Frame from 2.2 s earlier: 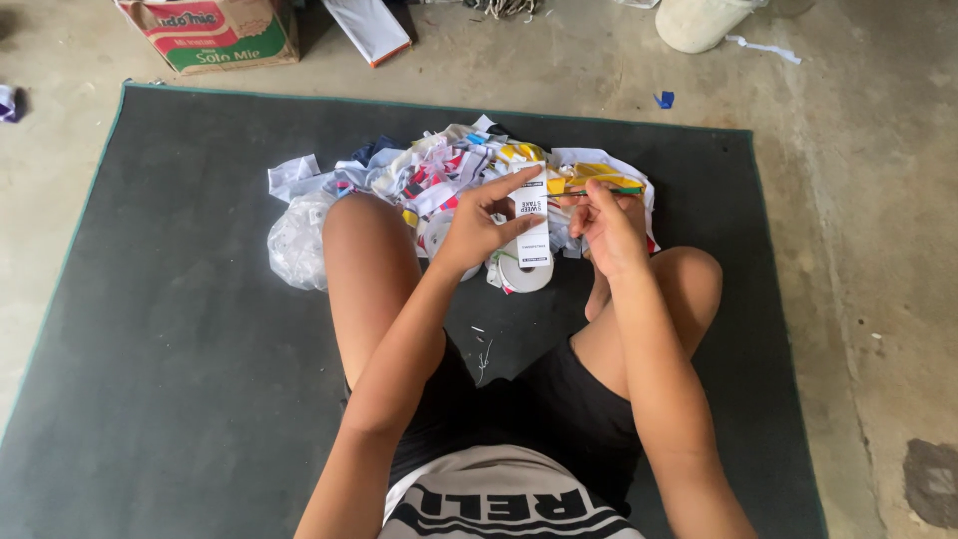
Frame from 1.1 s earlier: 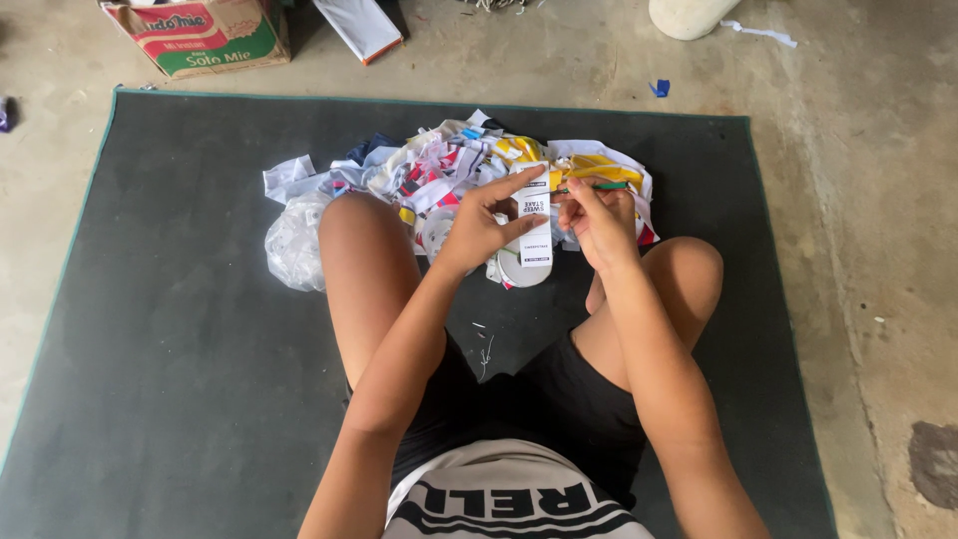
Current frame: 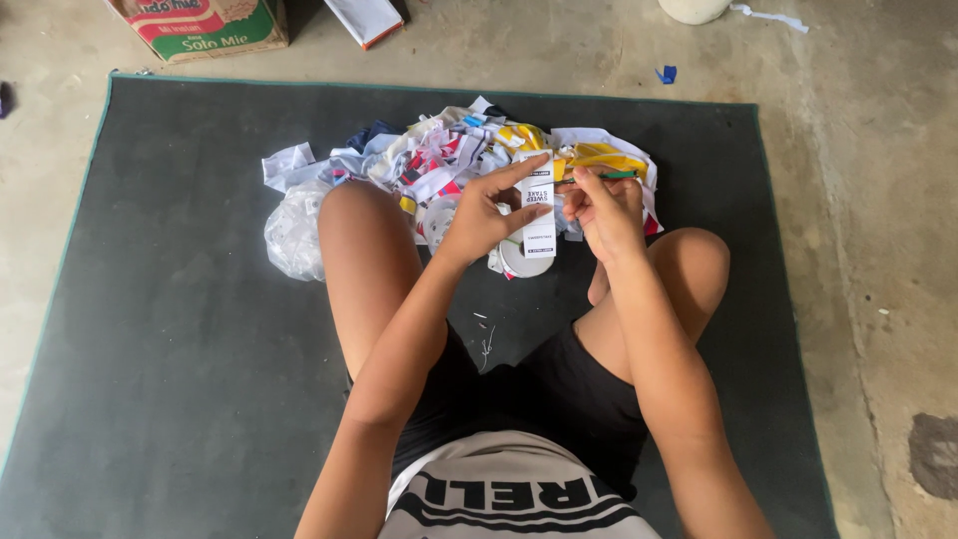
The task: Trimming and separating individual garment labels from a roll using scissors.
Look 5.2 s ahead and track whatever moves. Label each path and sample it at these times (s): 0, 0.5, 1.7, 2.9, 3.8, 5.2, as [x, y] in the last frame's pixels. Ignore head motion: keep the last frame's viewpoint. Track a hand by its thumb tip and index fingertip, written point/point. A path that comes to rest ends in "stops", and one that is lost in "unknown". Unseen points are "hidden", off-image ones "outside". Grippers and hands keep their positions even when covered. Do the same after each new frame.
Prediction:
red and green thread snips: [596, 178] [595, 177] [594, 180] [618, 170] [643, 193] [581, 233]
white printed label strip: [536, 186] [537, 184] [540, 187] [534, 182] [534, 184] [551, 222]
left hand: [547, 210]/[544, 156] [548, 211]/[545, 155] [550, 212]/[546, 158] [545, 212]/[539, 149] [542, 213]/[539, 158] [544, 259]/[567, 208]
right hand: [575, 169]/[575, 178] [576, 171]/[576, 178] [570, 172]/[566, 179] [618, 161]/[592, 165] [684, 187]/[644, 175] [571, 228]/[574, 254]

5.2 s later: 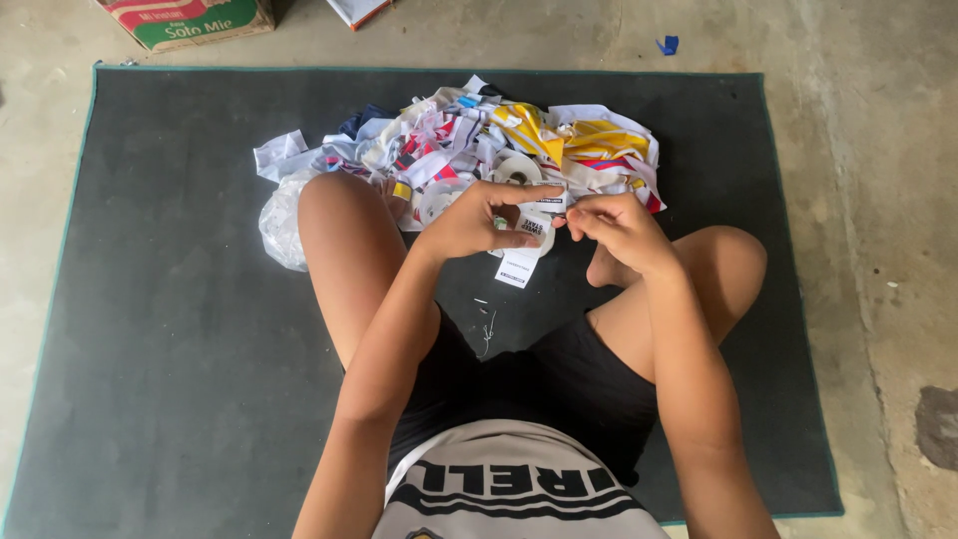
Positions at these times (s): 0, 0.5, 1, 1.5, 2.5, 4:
right hand: [566, 211]/[570, 238] [556, 210]/[568, 245] [551, 213]/[567, 244] [554, 210]/[568, 245] [553, 213]/[567, 243] [589, 210]/[584, 224]

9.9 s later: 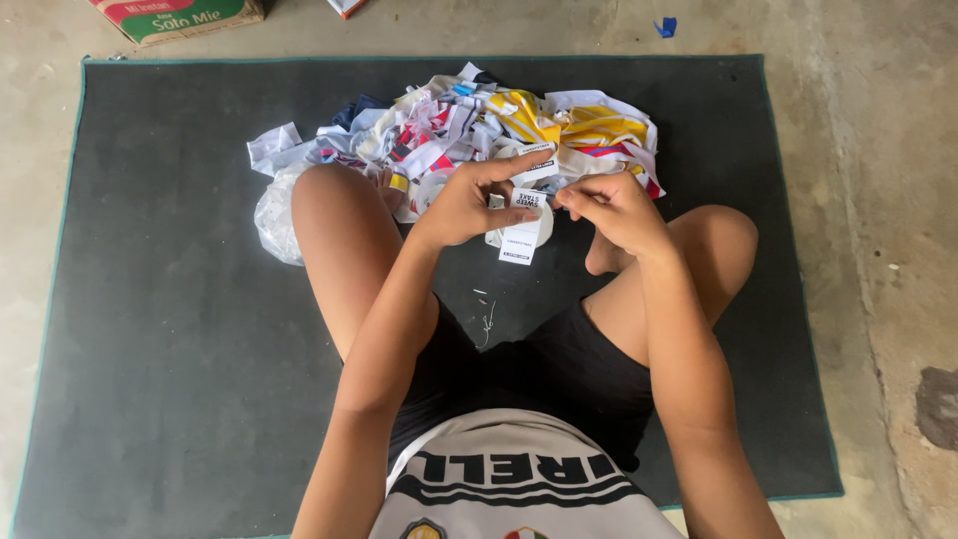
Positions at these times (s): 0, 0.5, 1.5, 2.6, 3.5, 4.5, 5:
red and green thread snips: [567, 201] [568, 203] [568, 202] [573, 195] [565, 202] [576, 188] [598, 165]
right hand: [559, 195]/[569, 219] [557, 195]/[570, 221] [555, 194]/[568, 219] [562, 186]/[573, 215] [555, 200]/[568, 227] [564, 181]/[574, 211] [568, 173]/[568, 177]

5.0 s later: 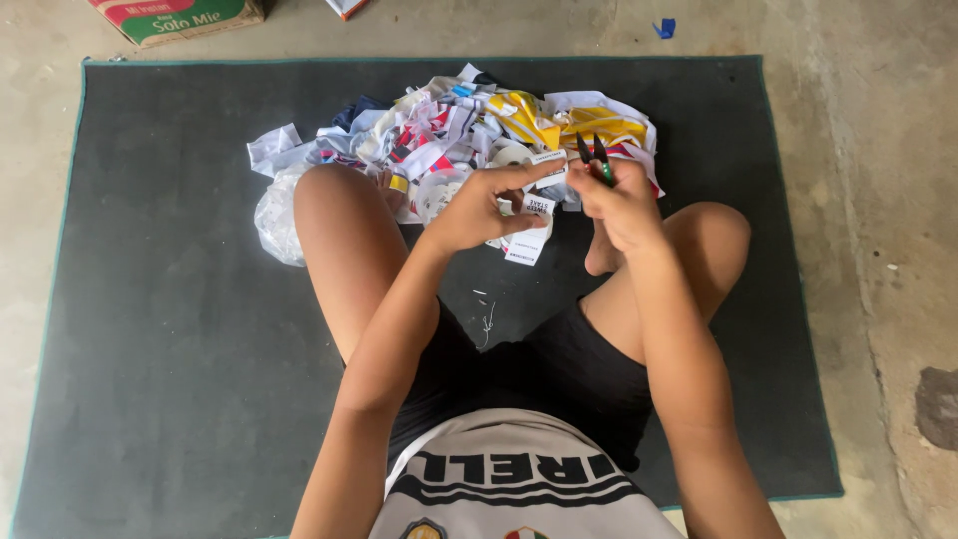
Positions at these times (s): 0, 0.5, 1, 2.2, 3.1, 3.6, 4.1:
red and green thread snips: [597, 163] [656, 110] [631, 123] [556, 127] [557, 141] [575, 141] [571, 166]
white printed label strip: [549, 168] [561, 144] [555, 143] [515, 131] [496, 129] [508, 147] [508, 160]
single white garment label: [531, 231] [484, 146] hidden hidden hidden hidden hidden
left hand: [546, 225]/[562, 159] [502, 147]/[493, 130] [437, 189]/[432, 190] [496, 124]/[499, 90] [503, 141]/[482, 81] [525, 182]/[502, 83] [513, 176]/[516, 122]
right hand: [568, 172]/[567, 175] [619, 104]/[627, 124] [597, 115]/[610, 137] [529, 130]/[538, 140] [543, 142]/[534, 155] [585, 126]/[557, 147] [561, 155]/[577, 194]

